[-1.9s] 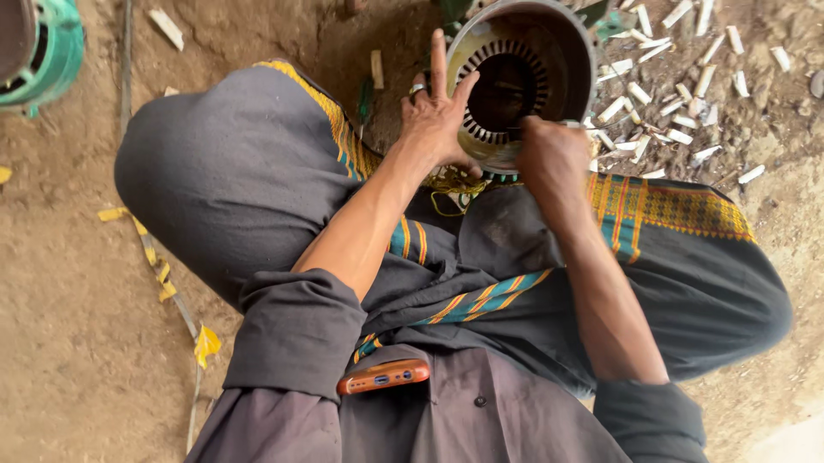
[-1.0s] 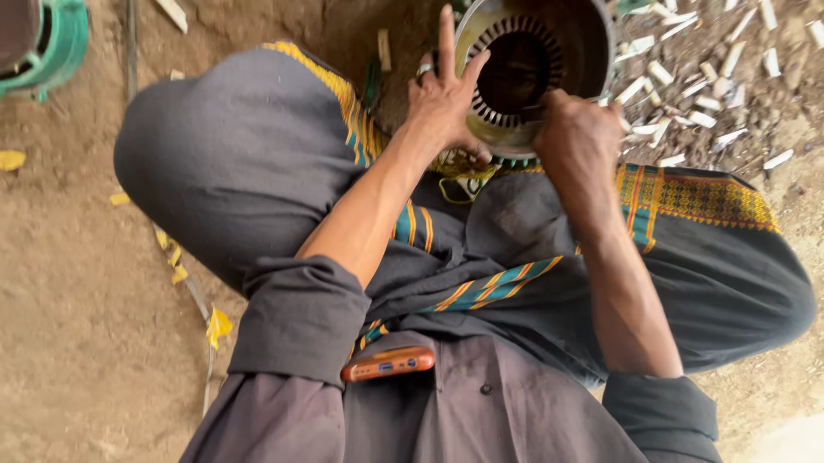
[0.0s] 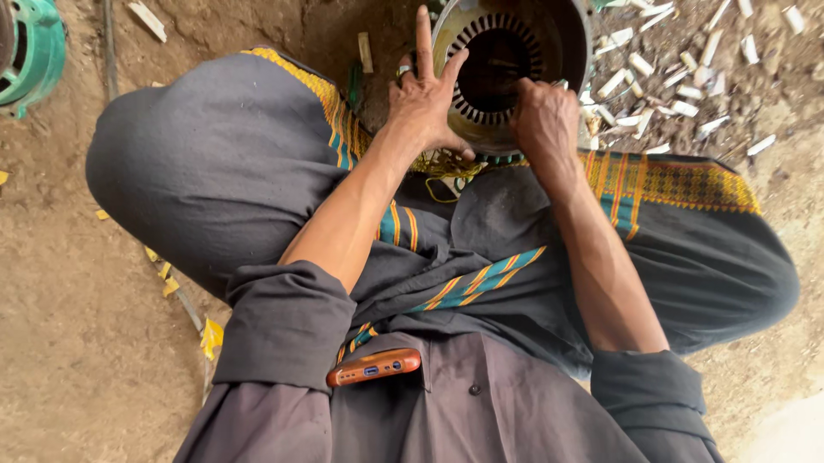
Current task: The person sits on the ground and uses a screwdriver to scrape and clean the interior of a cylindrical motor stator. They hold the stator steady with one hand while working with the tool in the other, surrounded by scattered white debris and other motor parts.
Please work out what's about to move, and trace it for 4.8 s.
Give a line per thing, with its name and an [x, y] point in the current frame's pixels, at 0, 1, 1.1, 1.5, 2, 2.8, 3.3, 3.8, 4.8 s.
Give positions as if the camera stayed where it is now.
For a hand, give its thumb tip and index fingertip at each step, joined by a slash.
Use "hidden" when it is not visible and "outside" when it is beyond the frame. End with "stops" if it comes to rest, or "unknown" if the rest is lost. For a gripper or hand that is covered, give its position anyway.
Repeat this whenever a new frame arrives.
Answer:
thin flat metal scraping tool (screwdriver): [516, 93] [501, 108] [501, 113] [506, 105] [507, 101] [503, 112] [506, 112] [498, 114] [502, 106]
right hand: [525, 98]/[519, 97] [513, 112]/[507, 111] [514, 120]/[505, 114] [531, 109]/[521, 97] [525, 111]/[519, 99] [518, 117]/[515, 112] [520, 107]/[517, 114] [526, 121]/[515, 115] [526, 115]/[521, 114]

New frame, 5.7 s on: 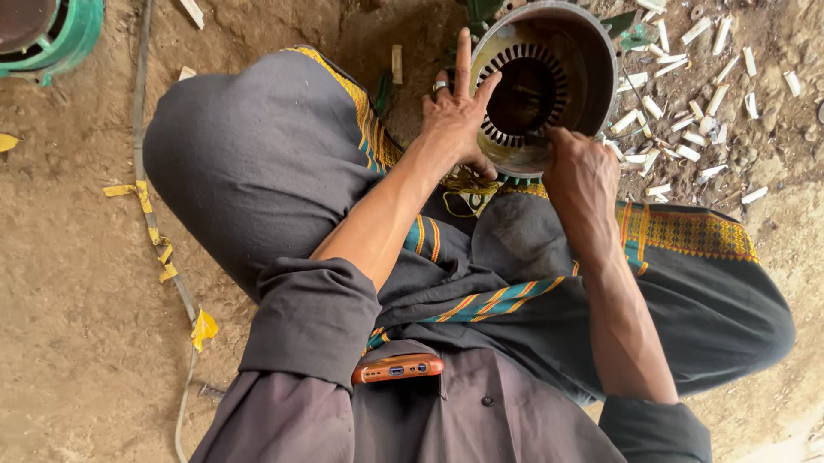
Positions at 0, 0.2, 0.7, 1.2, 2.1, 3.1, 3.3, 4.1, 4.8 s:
thin flat metal scraping tool (screwdriver): [538, 138] [528, 127] [529, 146] [521, 159] [513, 164] [514, 163] [518, 164] [517, 159] [521, 157]
left hand: [485, 180]/[495, 74] [486, 178]/[496, 71] [481, 195]/[479, 95] [483, 204]/[486, 102] [469, 207]/[476, 104] [474, 206]/[477, 107] [474, 209]/[480, 108] [476, 205]/[482, 106] [476, 202]/[483, 101]
right hand: [549, 139]/[544, 135] [549, 138]/[541, 137] [538, 160]/[539, 155] [533, 170]/[531, 169] [514, 177]/[513, 175] [522, 177]/[519, 177] [516, 181]/[525, 176] [529, 173]/[529, 174] [528, 172]/[529, 170]

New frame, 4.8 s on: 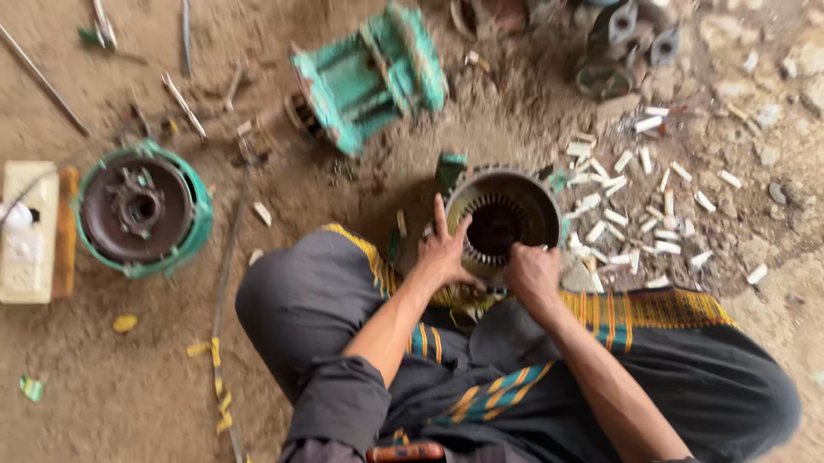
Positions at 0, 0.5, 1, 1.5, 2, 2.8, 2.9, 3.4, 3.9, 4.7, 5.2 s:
thin flat metal scraping tool (screwdriver): [511, 251] [517, 245] [517, 241] [505, 238] [512, 241] [514, 246] [511, 245] [533, 239] [516, 235] [509, 240] [506, 233]
left hand: [480, 293]/[469, 213] [484, 290]/[472, 210] [479, 283]/[470, 200] stops
right hand: [521, 262]/[521, 261] [529, 249]/[526, 251] [530, 241]/[530, 237] [514, 253]/[518, 249] [521, 249]/[520, 245] [520, 244]/[523, 243] [519, 244]/[520, 239] [532, 237]/[536, 232] [512, 235]/[526, 235] [523, 242]/[524, 237] [520, 247]/[516, 246]

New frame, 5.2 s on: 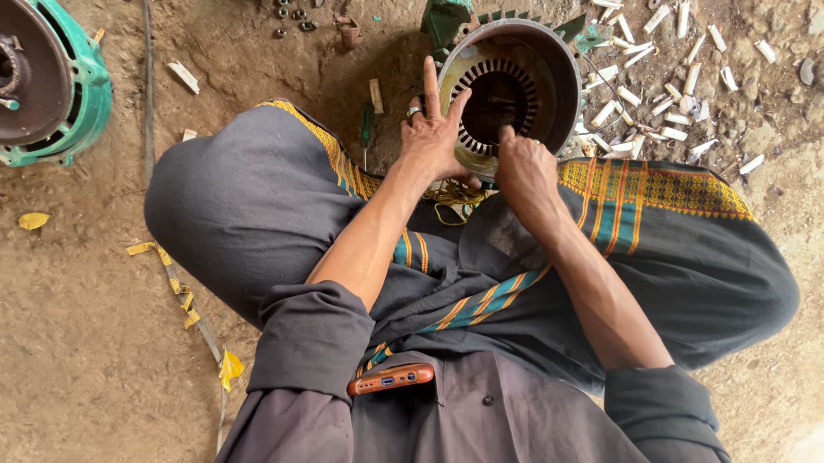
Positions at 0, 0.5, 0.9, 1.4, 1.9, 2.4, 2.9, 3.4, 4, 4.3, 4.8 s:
thin flat metal scraping tool (screwdriver): [503, 132] [499, 140] [497, 137] [503, 137] [500, 141] [495, 147] [498, 146] [496, 149] [499, 135] stops
right hand: [519, 150]/[513, 148] [503, 152]/[503, 145] [509, 147]/[501, 142] [510, 148]/[504, 140] [506, 159]/[502, 141] [510, 156]/[502, 142] [515, 145]/[503, 136] [504, 144]/[499, 135] [508, 143]/[502, 130] stops

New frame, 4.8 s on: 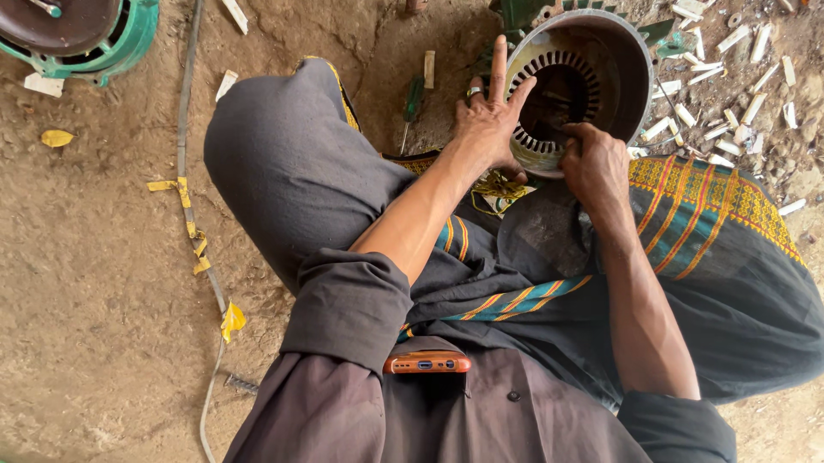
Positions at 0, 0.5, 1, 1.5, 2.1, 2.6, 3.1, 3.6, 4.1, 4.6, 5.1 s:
thin flat metal scraping tool (screwdriver): [563, 134] [548, 145] [546, 143] [549, 146] [546, 143] [549, 145] [558, 140] [555, 138] [544, 148] [551, 143] [538, 140]
right hand: [572, 140]/[565, 127] [563, 146]/[555, 136] [563, 154]/[553, 139] [559, 149]/[551, 141] [563, 153]/[559, 138] [562, 144]/[553, 137] [585, 142]/[575, 131] [581, 143]/[570, 132] [558, 149]/[555, 141] [557, 141]/[551, 135] [546, 147]/[543, 136]

